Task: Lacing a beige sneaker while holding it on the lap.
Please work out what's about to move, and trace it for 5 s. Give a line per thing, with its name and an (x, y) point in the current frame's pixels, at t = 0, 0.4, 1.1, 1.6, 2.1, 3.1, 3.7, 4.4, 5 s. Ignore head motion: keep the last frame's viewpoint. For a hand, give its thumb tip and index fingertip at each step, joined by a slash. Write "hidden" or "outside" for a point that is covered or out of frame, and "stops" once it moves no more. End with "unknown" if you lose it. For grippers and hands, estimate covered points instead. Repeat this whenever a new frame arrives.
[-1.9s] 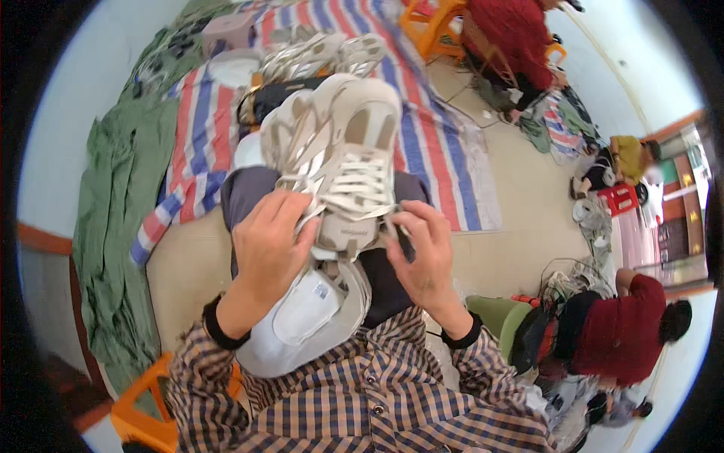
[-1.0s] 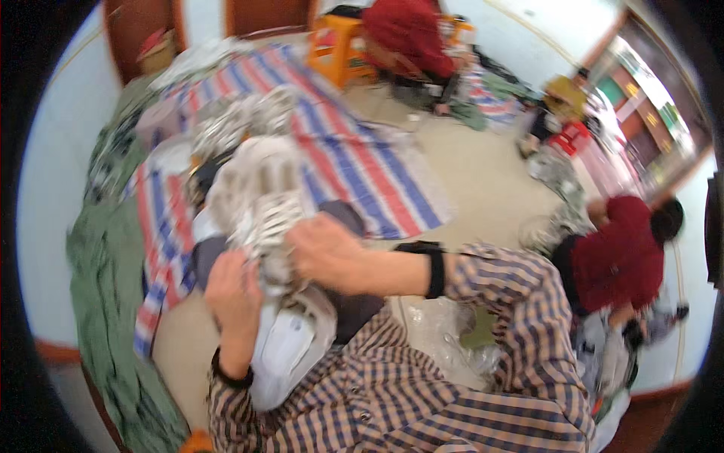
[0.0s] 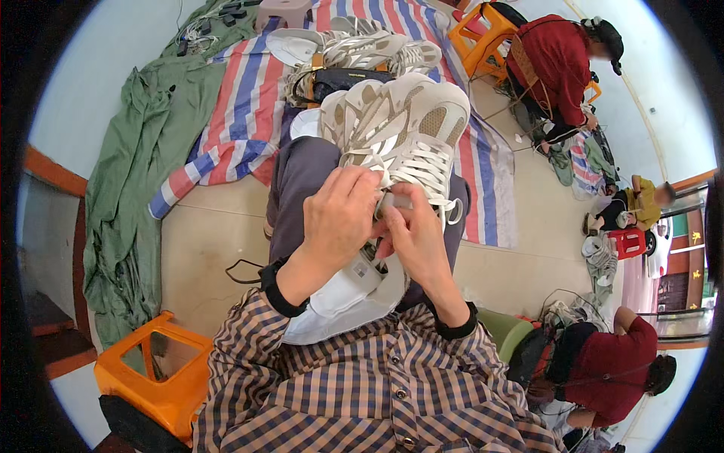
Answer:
beige sneaker upper: (421, 170) (420, 169) (421, 172) (407, 175) (414, 173) (407, 172) (423, 179) stops
white shoelace: (416, 179) (415, 175) (407, 189) (405, 195) (416, 192) (407, 186) (425, 194) (424, 189) (420, 197)
left hand: (375, 194)/(374, 179) (374, 192)/(374, 177) (375, 196)/(376, 176) (360, 202)/(358, 177) (388, 198)/(404, 177) (389, 174)/(391, 164) (399, 190)/(399, 179) (403, 194)/(401, 185) (395, 193)/(396, 183)
right hand: (388, 207)/(391, 195) (391, 192)/(384, 198) (403, 286)/(400, 297) (453, 244)/(435, 260) (391, 255)/(378, 273) (489, 283)/(478, 293) (454, 233)/(458, 221) (450, 219)/(453, 211) (459, 252)/(461, 243)

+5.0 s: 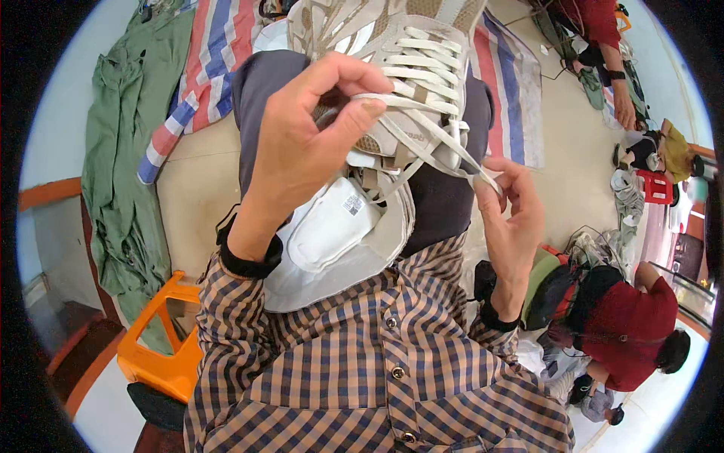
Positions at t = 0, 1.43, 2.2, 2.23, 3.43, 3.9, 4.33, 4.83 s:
beige sneaker upper: (419, 79) (412, 75) (395, 70) (394, 69) (400, 76) (397, 74) (399, 78) (404, 76)
white shoelace: (421, 108) (414, 99) (385, 100) (385, 96) (394, 94) (393, 94) (393, 97) (408, 108)
left hand: (379, 104)/(380, 90) (336, 70)/(348, 64) (361, 114)/(353, 100) (351, 118)/(343, 104) (380, 210)/(387, 168) (392, 188)/(397, 174) (395, 192)/(403, 180) (400, 190)/(413, 198)
right hand: (480, 183)/(483, 170) (492, 169)/(484, 159) (400, 159)/(415, 129) (391, 158)/(406, 134) (411, 174)/(419, 146) (402, 173)/(408, 166) (406, 197)/(407, 185) (469, 176)/(474, 152)

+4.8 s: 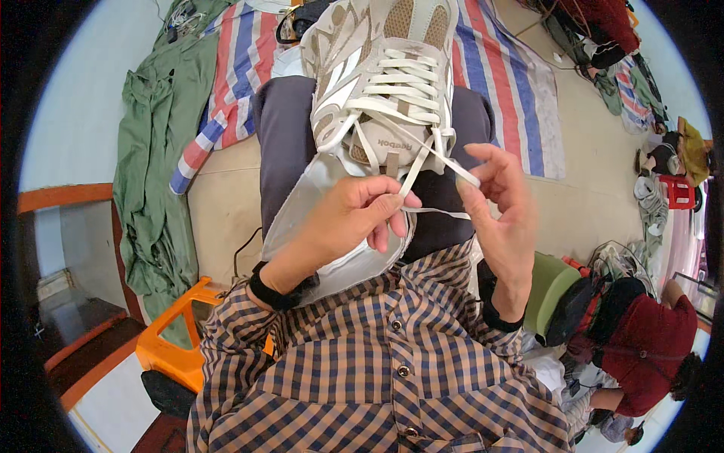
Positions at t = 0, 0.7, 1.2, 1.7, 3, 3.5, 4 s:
left hand: (399, 198)/(413, 206) (268, 292)/(279, 301) (216, 246)/(230, 258) (204, 224)/(213, 223) (344, 218)/(345, 218) (248, 180)/(255, 178) (347, 121)/(347, 103)
right hand: (463, 182)/(465, 159) (472, 186)/(470, 180) (460, 174)/(459, 175) (434, 147)/(451, 133) (455, 149)/(465, 152) (447, 134)/(451, 118) (444, 143)/(450, 133)

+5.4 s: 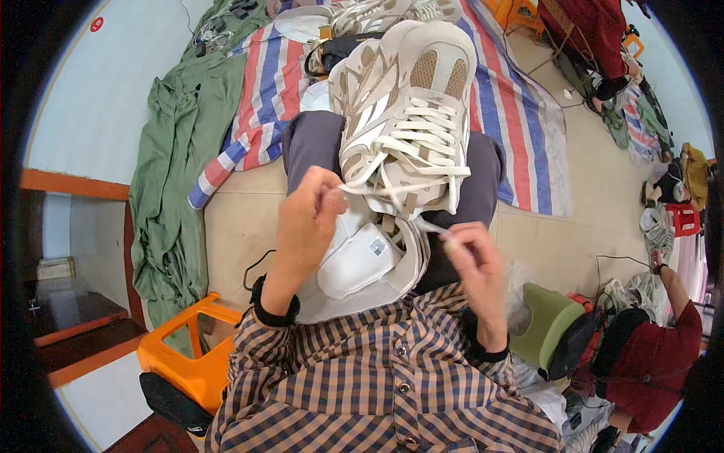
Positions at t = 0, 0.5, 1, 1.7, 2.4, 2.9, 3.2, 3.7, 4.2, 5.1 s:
left hand: (342, 193)/(333, 184) (244, 150)/(256, 146) (183, 173)/(181, 153) (321, 210)/(336, 205) (419, 238)/(431, 187) (423, 240)/(433, 190) (424, 240)/(433, 189) (423, 238)/(431, 188) (433, 207)/(435, 182) (373, 211)/(373, 200)
right hand: (451, 244)/(451, 242) (577, 232)/(572, 215) (568, 237)/(565, 215) (499, 189)/(494, 172) (471, 194)/(476, 178) (469, 191)/(474, 176) (467, 189)/(473, 174) (443, 205)/(457, 181) (446, 209)/(462, 172) (429, 221)/(419, 200)

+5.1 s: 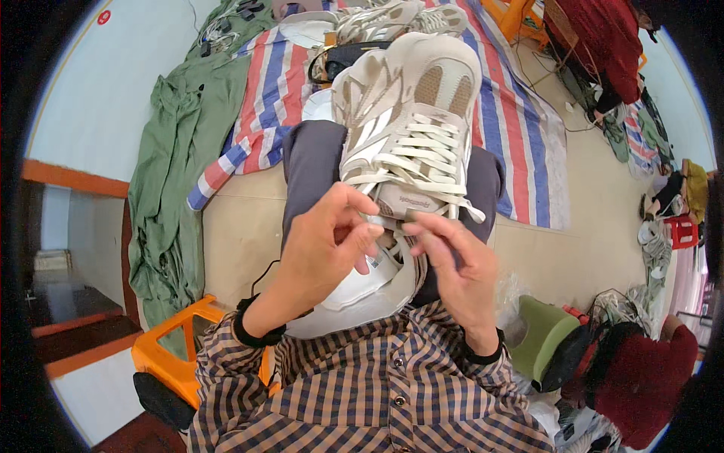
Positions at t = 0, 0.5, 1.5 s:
left hand: (372, 226)/(373, 214) (343, 184)/(350, 177) (330, 176)/(332, 169)
right hand: (428, 237)/(418, 216) (398, 225)/(398, 182) (367, 216)/(377, 177)

